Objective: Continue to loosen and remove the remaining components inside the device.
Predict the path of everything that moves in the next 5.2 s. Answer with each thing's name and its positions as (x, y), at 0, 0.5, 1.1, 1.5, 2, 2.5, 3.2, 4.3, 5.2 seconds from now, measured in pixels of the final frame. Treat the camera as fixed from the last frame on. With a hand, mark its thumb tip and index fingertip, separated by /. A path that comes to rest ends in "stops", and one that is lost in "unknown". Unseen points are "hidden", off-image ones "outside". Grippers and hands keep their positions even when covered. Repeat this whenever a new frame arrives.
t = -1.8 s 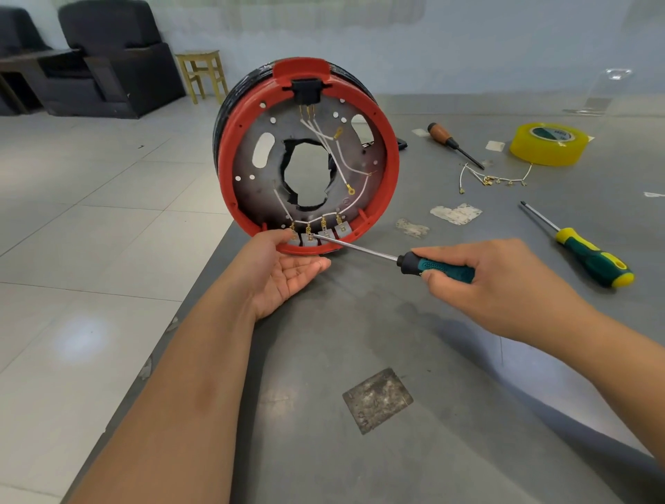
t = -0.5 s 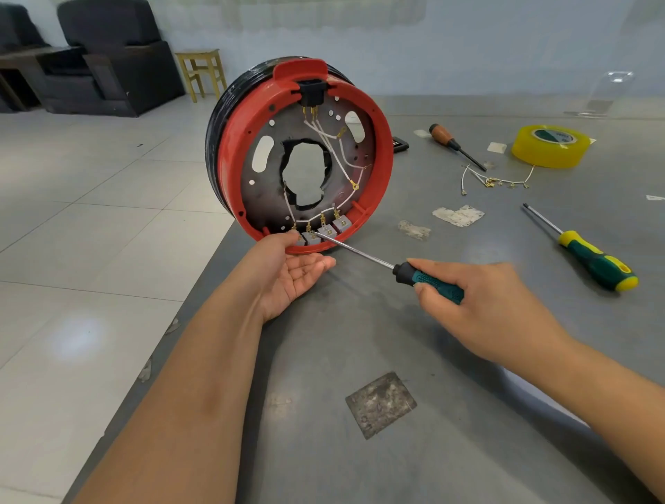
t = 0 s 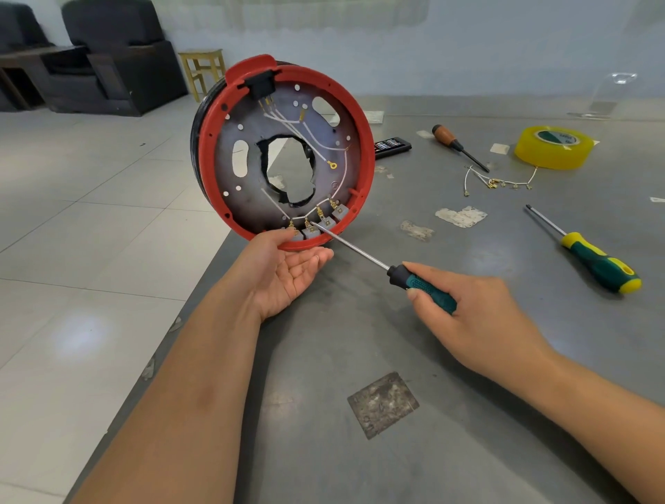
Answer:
round red and black appliance housing: (284, 155) (327, 161) (333, 158) (339, 154) (360, 145) (352, 131) (340, 127) (332, 136) (352, 144)
teal and black handled screwdriver: (398, 275) (433, 251) (421, 247) (437, 205) (438, 201) (435, 186) (433, 192) (446, 227) (433, 216)
left hand: (300, 235)/(325, 250) (311, 236)/(331, 270) (319, 230)/(337, 264) (334, 232)/(356, 264) (365, 225)/(362, 239) (366, 220)/(365, 204) (365, 215)/(337, 193) (348, 214)/(334, 200) (337, 223)/(329, 204)
right hand: (415, 293)/(400, 264) (450, 274)/(444, 260) (420, 260)/(439, 258) (408, 203)/(404, 220) (409, 203)/(407, 212) (402, 188)/(405, 198) (416, 186)/(401, 204) (448, 240)/(436, 221) (456, 220)/(437, 208)

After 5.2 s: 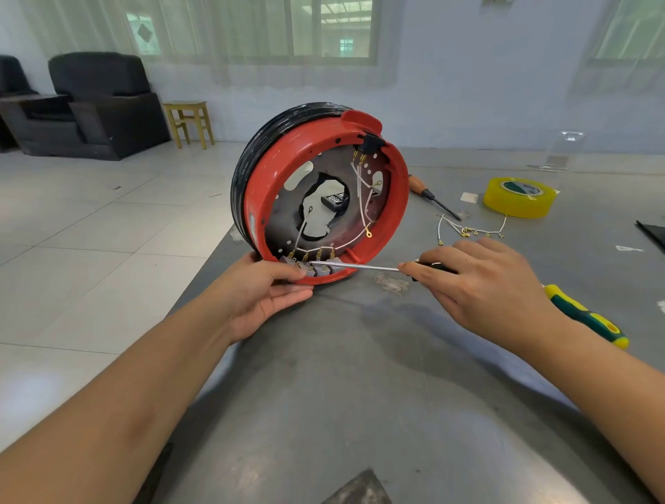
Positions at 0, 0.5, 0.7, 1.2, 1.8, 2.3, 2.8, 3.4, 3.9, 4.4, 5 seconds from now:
round red and black appliance housing: (320, 195) (319, 195) (318, 196) (304, 195) (281, 190) (279, 190) (291, 191) (307, 198) (299, 196) (310, 197) (309, 192)
teal and black handled screwdriver: (407, 270) (403, 274) (401, 276) (398, 279) (389, 290) (382, 289) (386, 290) (383, 292) (383, 293) (386, 287) (381, 282)
left hand: (305, 277)/(297, 256) (305, 276)/(288, 253) (304, 281)/(292, 260) (303, 283)/(301, 270) (296, 275)/(298, 274) (297, 274)/(301, 272) (290, 267)/(302, 270) (286, 272)/(298, 274) (287, 273)/(299, 283) (289, 272)/(300, 276) (289, 266)/(295, 270)
right hand: (431, 274)/(410, 262) (424, 280)/(404, 265) (425, 283)/(401, 267) (421, 290)/(396, 273) (408, 304)/(384, 282) (397, 305)/(377, 281) (401, 300)/(379, 282) (399, 301)/(379, 283) (397, 299)/(372, 286) (398, 292)/(371, 278) (412, 294)/(386, 273)

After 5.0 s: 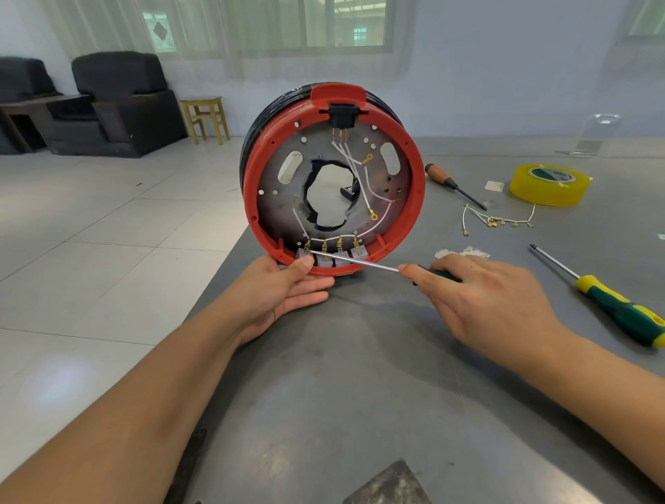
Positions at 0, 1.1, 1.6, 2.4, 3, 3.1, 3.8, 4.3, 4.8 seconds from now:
teal and black handled screwdriver: (407, 272) (406, 282) (405, 287) (414, 297) (436, 296) (434, 298) (419, 293) (421, 292) (415, 303)
left hand: (313, 257)/(318, 261) (311, 250)/(318, 258) (274, 247)/(293, 274) (291, 260)/(310, 294) (298, 255)/(319, 284) (297, 257)/(320, 287) (298, 262)/(322, 287) (300, 257)/(318, 283) (305, 266)/(322, 288)
right hand: (439, 285)/(413, 263) (430, 300)/(409, 274) (428, 302)/(406, 278) (438, 313)/(415, 289) (439, 311)/(432, 286) (437, 309)/(430, 287) (438, 304)/(416, 279) (433, 297)/(416, 278) (429, 310)/(411, 285)

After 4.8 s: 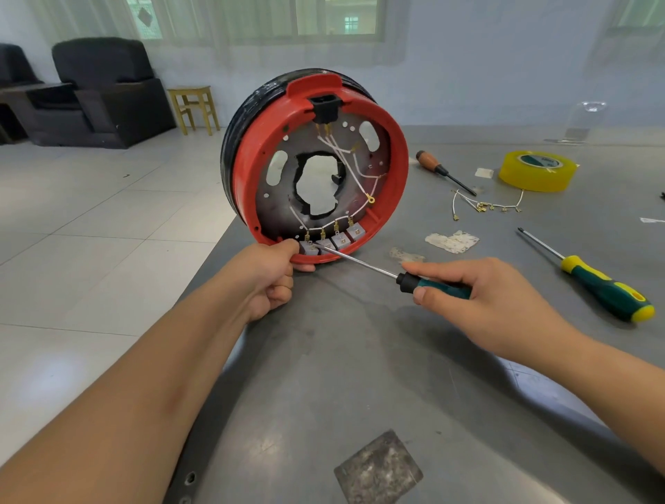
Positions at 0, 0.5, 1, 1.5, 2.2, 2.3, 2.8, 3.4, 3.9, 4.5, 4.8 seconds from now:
round red and black appliance housing: (315, 169) (305, 167) (304, 165) (288, 161) (290, 166) (286, 166) (324, 172) (368, 172) (358, 165) (351, 171) (350, 169)
teal and black handled screwdriver: (405, 282) (400, 289) (396, 294) (392, 290) (426, 277) (436, 274) (457, 234) (456, 220) (434, 228) (429, 230) (428, 230)
left hand: (296, 250)/(313, 272) (294, 253)/(312, 272) (293, 252)/(315, 270) (293, 251)/(315, 264) (289, 250)/(313, 266) (289, 249)/(313, 266) (306, 251)/(322, 277) (326, 224)/(333, 273) (352, 232)/(376, 276) (344, 230)/(375, 274) (348, 232)/(360, 271)
right hand: (419, 289)/(401, 264) (412, 301)/(395, 270) (405, 311)/(393, 281) (399, 309)/(387, 276) (442, 292)/(422, 271) (450, 287)/(435, 272) (440, 259)/(444, 242) (410, 228)/(414, 227) (389, 231)/(391, 233) stops

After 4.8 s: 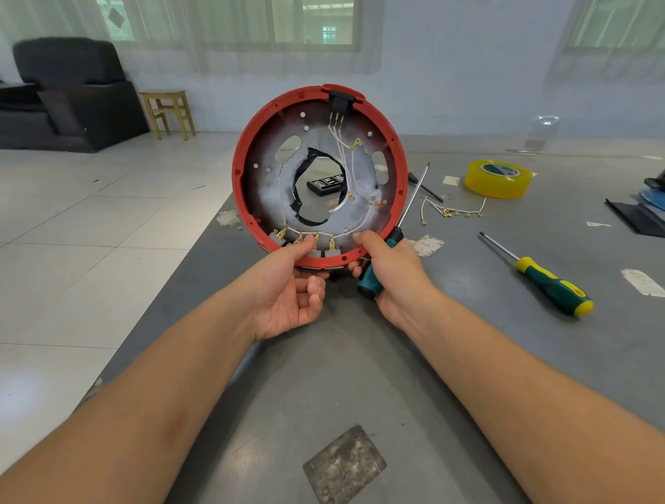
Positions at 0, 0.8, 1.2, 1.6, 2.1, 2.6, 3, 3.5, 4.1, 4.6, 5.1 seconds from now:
round red and black appliance housing: (320, 178) (310, 181) (294, 176) (282, 176) (281, 176) (280, 176) (288, 174) (287, 177) (272, 177) (299, 176) (290, 175)
teal and black handled screwdriver: (395, 235) (388, 236) (399, 235) (425, 252) (395, 279) (393, 279) (389, 280) (383, 288) (375, 290) (392, 287) (388, 287)
left hand: (319, 237)/(331, 275) (313, 247)/(329, 263) (292, 239)/(303, 246) (285, 240)/(294, 245) (281, 242)/(290, 244) (280, 244)/(291, 249) (284, 247)/(293, 251) (284, 247)/(296, 256) (281, 245)/(290, 249) (288, 252)/(301, 258) (284, 251)/(295, 258)
right hand: (354, 236)/(356, 240) (342, 234)/(343, 246) (378, 221)/(376, 244) (414, 252)/(404, 266) (396, 290)/(390, 275) (395, 277)/(395, 285) (389, 275)/(409, 302) (382, 284)/(391, 301) (375, 285)/(387, 303) (387, 279)/(398, 309) (389, 287)/(399, 302)

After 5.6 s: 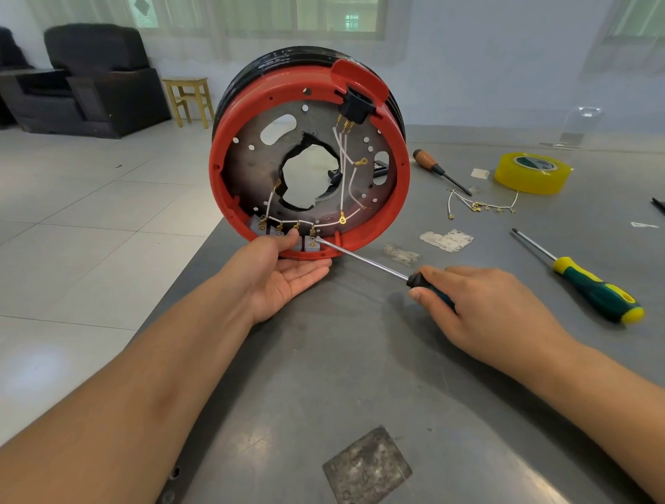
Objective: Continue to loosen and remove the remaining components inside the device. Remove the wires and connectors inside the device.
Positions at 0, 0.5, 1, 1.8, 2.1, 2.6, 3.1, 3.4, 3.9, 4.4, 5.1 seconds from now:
round red and black appliance housing: (310, 157) (308, 156) (312, 161) (313, 161) (333, 166) (382, 177) (377, 177) (371, 191) (370, 207) (370, 237) (363, 277)
teal and black handled screwdriver: (415, 282) (415, 277) (416, 274) (597, 259) (592, 297) (610, 293) stops
left hand: (303, 239)/(313, 244) (302, 237)/(313, 245) (305, 240)/(315, 248) (304, 231)/(311, 237) (317, 238)/(322, 244) (349, 236)/(358, 258) (329, 215)/(290, 271) (363, 281)/(352, 254) (390, 293)/(375, 270) (386, 300)/(380, 278) (402, 310)/(384, 293)
right hand: (416, 290)/(418, 285) (419, 288)/(416, 269) (416, 288)/(413, 270) (510, 265)/(514, 245) (529, 284)/(535, 292) (465, 261)/(499, 226) (432, 232)/(430, 224) (434, 231)/(430, 224) (453, 226)/(433, 249) (462, 232)/(450, 283) (441, 242)/(437, 236)

